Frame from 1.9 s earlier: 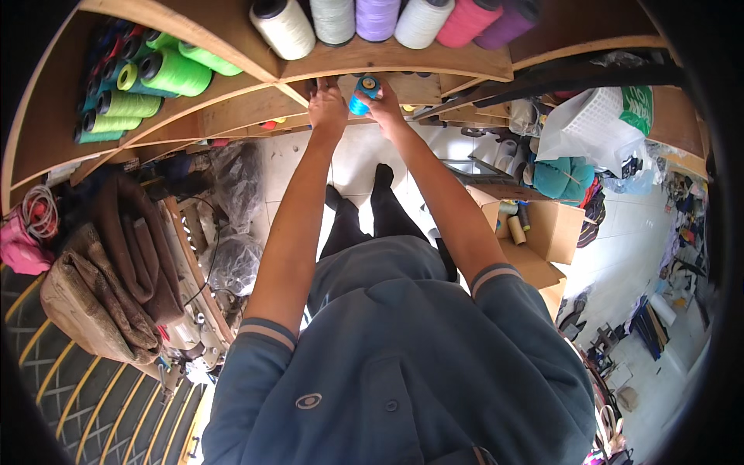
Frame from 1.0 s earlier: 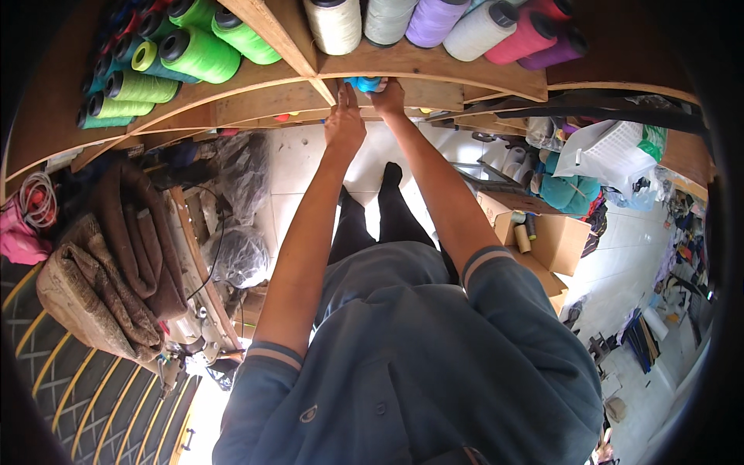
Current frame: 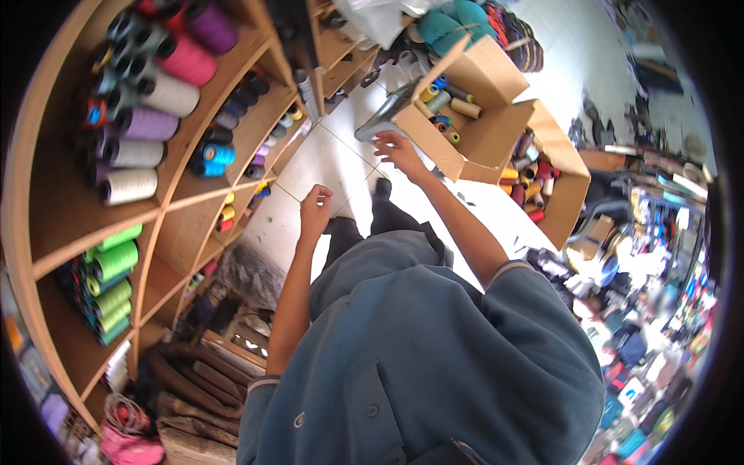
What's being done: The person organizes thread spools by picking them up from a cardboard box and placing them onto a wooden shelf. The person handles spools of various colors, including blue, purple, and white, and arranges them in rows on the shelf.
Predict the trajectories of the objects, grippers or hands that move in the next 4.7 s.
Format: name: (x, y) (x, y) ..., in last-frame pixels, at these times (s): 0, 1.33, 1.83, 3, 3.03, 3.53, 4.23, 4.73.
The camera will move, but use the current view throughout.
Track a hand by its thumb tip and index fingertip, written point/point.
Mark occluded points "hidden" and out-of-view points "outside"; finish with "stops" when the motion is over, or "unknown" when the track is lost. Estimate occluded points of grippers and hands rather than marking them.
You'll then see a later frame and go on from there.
royal blue thread spool: hidden hidden hidden (514, 122) (515, 133) (464, 218) (334, 275) (314, 261)
medium blue thread spool: hidden hidden hidden (525, 121) (520, 120) (444, 178) (349, 214) (256, 145)
left hand: (328, 197)/(328, 194) (428, 99)/(437, 90) (423, 107)/(427, 94) (505, 93)/(509, 100) (509, 107)/(511, 111) (467, 204)/(461, 200) (325, 262)/(320, 259) (300, 250)/(296, 248)
right hand: (379, 145)/(375, 138) (436, 121)/(442, 120) (426, 132)/(425, 131) (531, 142)/(515, 127) (527, 143)/(511, 128) (458, 199)/(441, 180) (340, 209)/(336, 193) (255, 156)/(252, 138)

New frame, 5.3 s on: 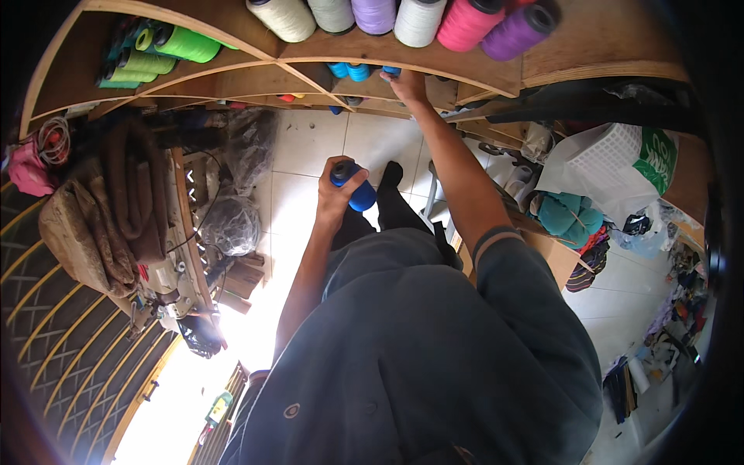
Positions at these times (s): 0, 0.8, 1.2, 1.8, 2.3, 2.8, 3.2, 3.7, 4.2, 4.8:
royal blue thread spool: (355, 186) (386, 78) (387, 80) (387, 81) (374, 112) (355, 126) (367, 115) (404, 83) (400, 85) (401, 79)
medium blue thread spool: (392, 72) (403, 78) (410, 82) (408, 83) (387, 82) (379, 83) (380, 75) stops
left hand: (366, 173)/(354, 163) (384, 88)/(381, 60) (379, 83)/(387, 61) (382, 85)/(386, 62) (368, 127)/(368, 103) (353, 141)/(350, 117) (365, 129)/(365, 104) (375, 87)/(372, 59) (371, 81)/(363, 57) (391, 89)/(390, 61)
right hand: (379, 72)/(391, 59) (394, 79)/(405, 67) (398, 81)/(411, 70) (398, 86)/(415, 72) (385, 88)/(395, 72) (375, 83)/(383, 73) (381, 112)/(382, 92) (396, 90)/(412, 72) (392, 85)/(404, 71) (420, 93)/(434, 75)

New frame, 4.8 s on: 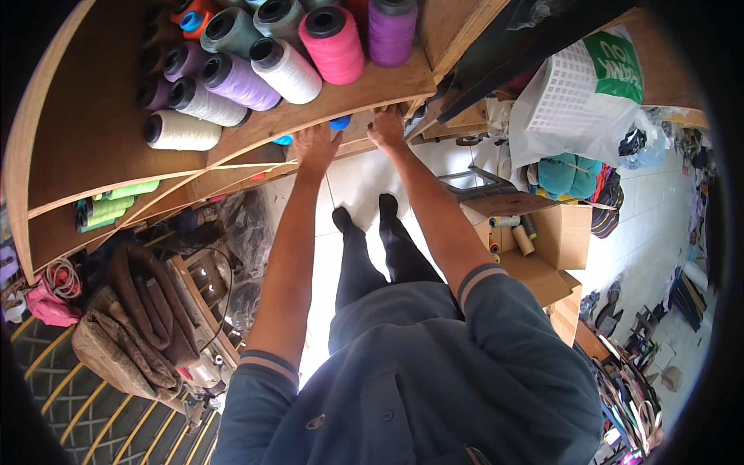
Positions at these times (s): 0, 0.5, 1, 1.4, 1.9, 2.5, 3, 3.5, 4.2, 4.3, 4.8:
golden yellow thread spool: hidden hidden hidden hidden (510, 317) (510, 317) (510, 317) (505, 314) (515, 329) (516, 331) (524, 346)
left hand: (338, 135)/(324, 109) (339, 139)/(335, 108) (331, 174)/(325, 146) (331, 191)/(322, 174) (332, 250)/(332, 249) (371, 256)/(370, 256) (482, 341)/(486, 340) (485, 305)/(499, 296) (479, 323)/(493, 313) (481, 327)/(493, 319) (473, 329)/(486, 328)
right hand: (369, 124)/(374, 100) (369, 122)/(372, 106) (362, 120)/(360, 100) (366, 145)/(362, 128) (481, 258)/(480, 251) (499, 354)/(502, 351) (495, 322)/(506, 314) (490, 331)/(495, 323) (482, 335)/(487, 324) (483, 336)/(489, 326) (493, 344)/(503, 341)

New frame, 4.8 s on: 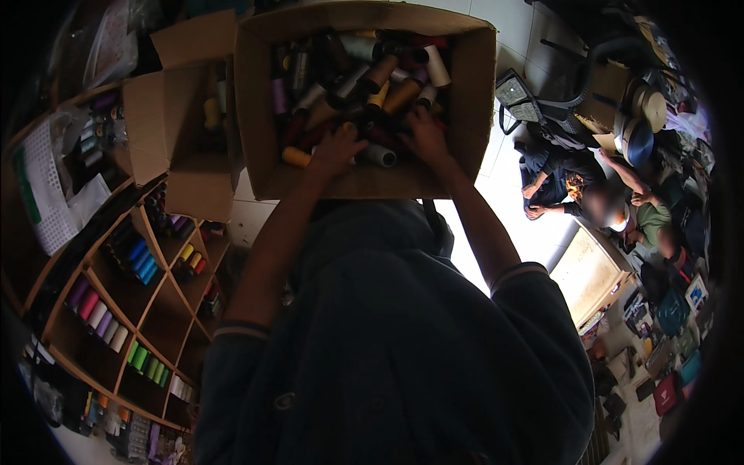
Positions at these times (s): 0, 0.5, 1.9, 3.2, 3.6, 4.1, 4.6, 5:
pale pinkish-white thread spool: (330, 137) (319, 120) (312, 95) stops
large navy thread spool: hidden (435, 116) (390, 80) (383, 81) (317, 105) (209, 223) (172, 271) (150, 263)
slim dark navy thread spool: hidden hidden hidden (309, 71) (289, 142) (244, 227) (215, 261) (160, 252)
left hand: (348, 163)/(361, 141) (314, 109)/(294, 99) (335, 143)/(336, 125) (323, 72)/(304, 61) (270, 115)/(279, 110) (223, 207)/(232, 195) (204, 258)/(204, 254) (162, 246)/(155, 248)
right hand: (404, 135)/(407, 118) (422, 113)/(438, 104) (382, 91)/(396, 65) (389, 81)/(392, 74) (352, 70)/(324, 91) (238, 154)/(238, 180) (178, 228)/(185, 225) (162, 236)/(163, 220)

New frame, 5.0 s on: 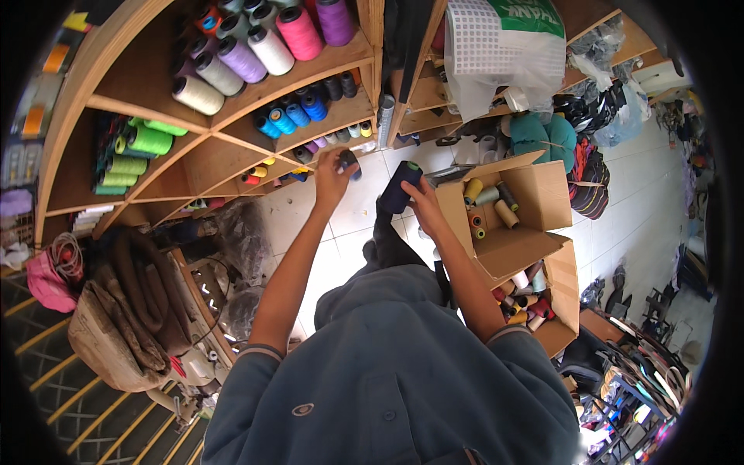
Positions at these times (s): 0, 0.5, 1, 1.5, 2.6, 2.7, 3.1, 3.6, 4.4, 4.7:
large navy thread spool: (401, 187) (388, 125) (362, 95) (354, 98) (363, 103) (362, 102) (353, 99) stops
slim dark navy thread spool: (350, 164) (336, 106) (335, 108) hidden hidden hidden (332, 102) stops
left hand: (358, 166)/(346, 151) (341, 115)/(338, 98) (333, 111)/(327, 92) (333, 112)/(327, 95) (349, 116)/(350, 100) (343, 120)/(344, 107) (329, 155)/(329, 146) (330, 179)/(328, 175) (282, 151)/(268, 153) (300, 141)/(292, 149)
right hand: (404, 184)/(405, 174) (376, 136)/(388, 123) (352, 117)/(365, 98) (348, 111)/(356, 94) (362, 121)/(368, 122) (362, 120)/(368, 118) (358, 127)/(361, 122) (350, 134)/(356, 131) (364, 236)/(362, 228) (368, 237)/(365, 229)

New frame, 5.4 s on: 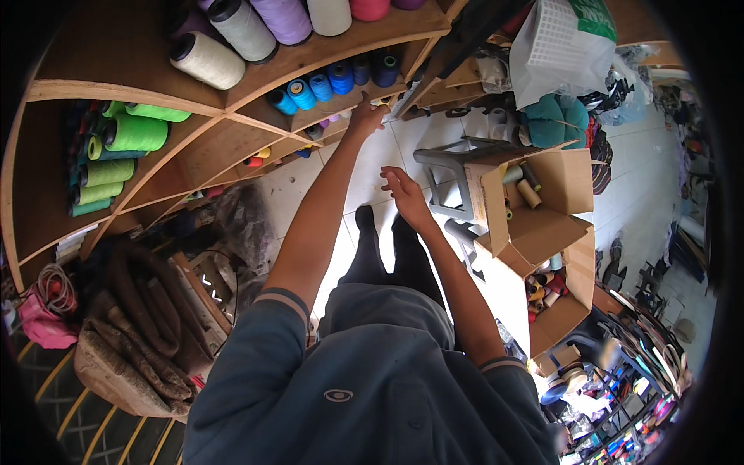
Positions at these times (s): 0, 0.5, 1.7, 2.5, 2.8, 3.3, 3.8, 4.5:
cream thread spool with green core: hidden hidden hidden (520, 166) (504, 174) (504, 178) (499, 176) (519, 195)
slim beige thread spool: hidden hidden hidden hidden hidden hidden (490, 176) (527, 173)
left hand: (384, 110)/(364, 97) (434, 191)/(434, 182) (483, 207)/(489, 202) (517, 162)/(511, 156) (514, 157)/(509, 159) (514, 160)/(510, 164) (513, 163)/(506, 168) (529, 189)/(526, 190)
right hand: (389, 175)/(383, 170) (444, 186)/(428, 174) (546, 288)/(533, 279) (563, 194)/(553, 195) (515, 194)/(514, 195) (481, 186)/(488, 180) (502, 181)/(501, 181) (518, 197)/(525, 196)

